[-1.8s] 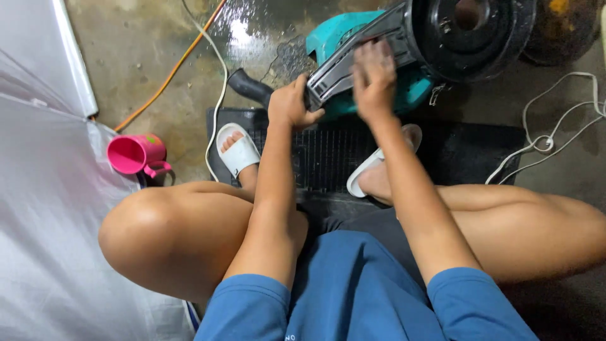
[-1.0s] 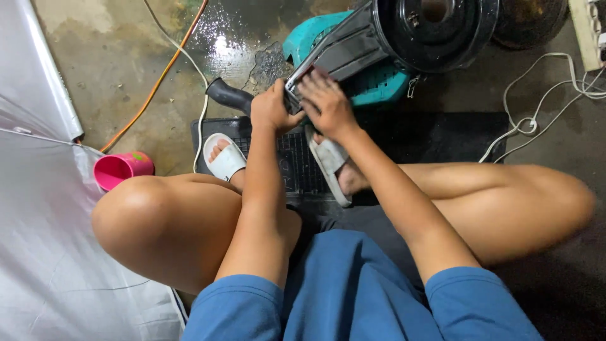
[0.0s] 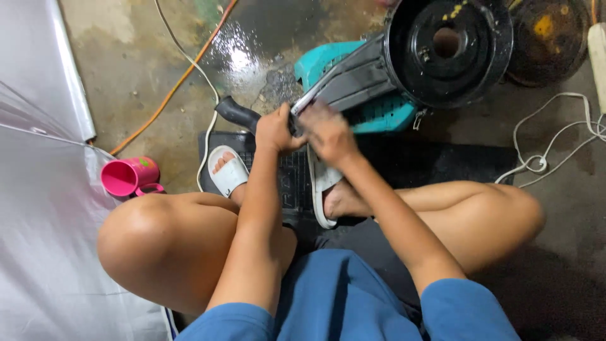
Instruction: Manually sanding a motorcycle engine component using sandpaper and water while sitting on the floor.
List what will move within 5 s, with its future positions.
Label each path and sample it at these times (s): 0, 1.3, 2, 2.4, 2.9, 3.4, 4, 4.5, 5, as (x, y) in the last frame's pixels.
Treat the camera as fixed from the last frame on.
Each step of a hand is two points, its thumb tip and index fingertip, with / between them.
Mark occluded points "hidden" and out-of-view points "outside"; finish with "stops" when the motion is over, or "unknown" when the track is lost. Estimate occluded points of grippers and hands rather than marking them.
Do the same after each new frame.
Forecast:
reddish-brown sandpaper piece: (313, 108) (314, 114) (313, 104) (354, 78) (327, 94) (362, 70) (330, 92) (349, 83) (329, 86)
black air filter housing with snorkel: (409, 57) (408, 63) (404, 62) (403, 60) stops
right hand: (305, 133)/(298, 118) (300, 141)/(296, 127) (302, 129)/(298, 113) (331, 90)/(335, 74) (308, 116)/(312, 96) (340, 88)/(349, 69) (318, 115)/(320, 98) (319, 112)/(331, 87) (301, 135)/(313, 89)

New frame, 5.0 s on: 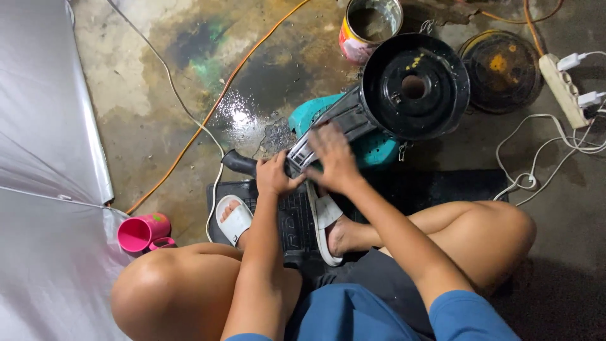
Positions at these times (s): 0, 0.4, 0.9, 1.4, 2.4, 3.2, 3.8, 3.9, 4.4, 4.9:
reddish-brown sandpaper piece: (323, 129) (348, 116) (323, 129) (349, 102) (350, 98) (339, 109) (341, 112) (344, 109) (320, 132) (341, 114)
right hand: (302, 174)/(309, 133) (319, 146)/(337, 114) (299, 178)/(309, 135) (319, 128)/(337, 101) (320, 127)/(340, 97) (305, 147)/(321, 111) (315, 143)/(324, 111) (313, 139)/(329, 107) (297, 174)/(298, 140) (314, 145)/(321, 116)

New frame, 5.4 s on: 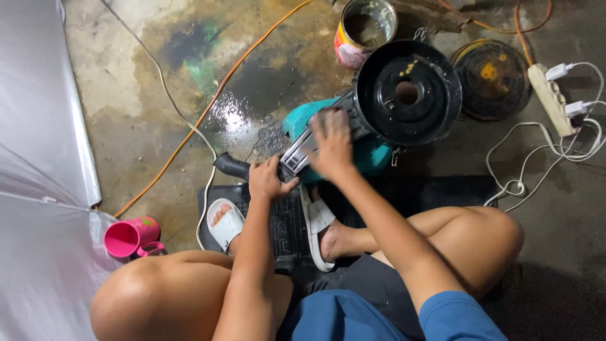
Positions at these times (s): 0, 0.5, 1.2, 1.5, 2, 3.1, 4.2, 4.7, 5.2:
reddish-brown sandpaper piece: (330, 114) (312, 132) (317, 130) (333, 121) (317, 137) (318, 138) (314, 134) (329, 120) (334, 117)
right hand: (299, 149)/(313, 115) (288, 178)/(292, 140) (291, 176)/(299, 136) (306, 160)/(314, 124) (294, 181)/(297, 144) (294, 180)/(296, 147) (291, 175)/(293, 144) (305, 152)/(310, 122) (303, 149)/(315, 117)

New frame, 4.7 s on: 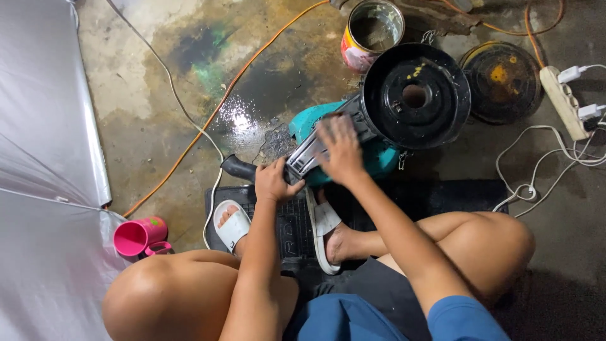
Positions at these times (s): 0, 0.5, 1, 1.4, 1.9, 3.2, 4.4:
reddish-brown sandpaper piece: (335, 121) (341, 118) (325, 132) (327, 132) (332, 123) (335, 121) (323, 141)
right hand: (311, 152)/(317, 122) (310, 150)/(321, 118) (299, 173)/(304, 140) (301, 175)/(306, 141) (309, 160)/(313, 128) (304, 164)/(322, 123) (305, 185)/(310, 146)

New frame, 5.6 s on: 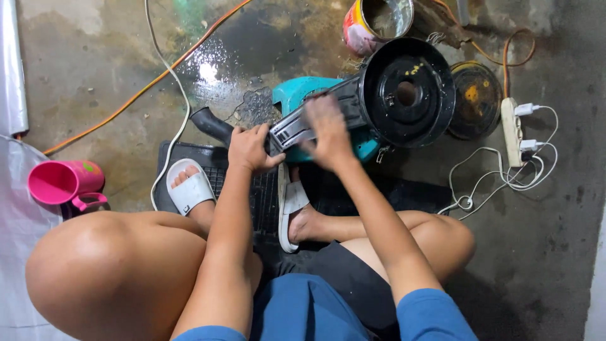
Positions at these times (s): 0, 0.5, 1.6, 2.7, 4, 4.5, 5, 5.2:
reddish-brown sandpaper piece: (320, 100) (342, 100) (341, 109) (332, 104) (298, 124) (295, 127) (320, 112) (317, 112)
right hand: (295, 144)/(307, 103) (309, 121)/(336, 92) (323, 120)/(333, 103) (317, 112)/(324, 101) (283, 144)/(284, 127) (281, 147)/(277, 133) (306, 128)/(307, 115) (302, 129)/(303, 117)

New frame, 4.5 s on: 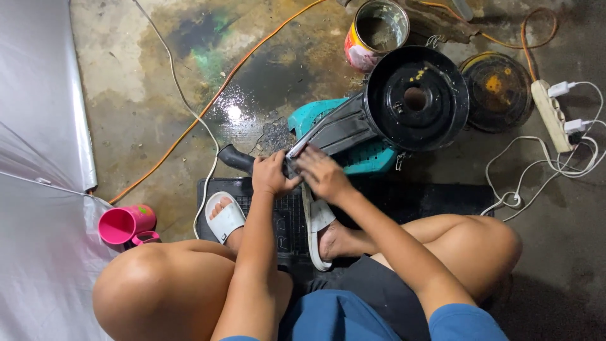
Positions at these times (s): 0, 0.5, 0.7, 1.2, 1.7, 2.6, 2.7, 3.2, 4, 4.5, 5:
reddish-brown sandpaper piece: (310, 152) (332, 133) (328, 134) (317, 149) (330, 133) (351, 124) (342, 127) (317, 145) (317, 142) (315, 145) (332, 129)
right hand: (300, 172)/(294, 159) (322, 150)/(320, 139) (317, 152)/(316, 141) (309, 171)/(306, 158) (322, 151)/(320, 139) (341, 134)/(343, 123) (328, 141)/(330, 130) (308, 165)/(307, 151) (309, 162)/(306, 149) (309, 164)/(304, 152) (322, 144)/(320, 135)

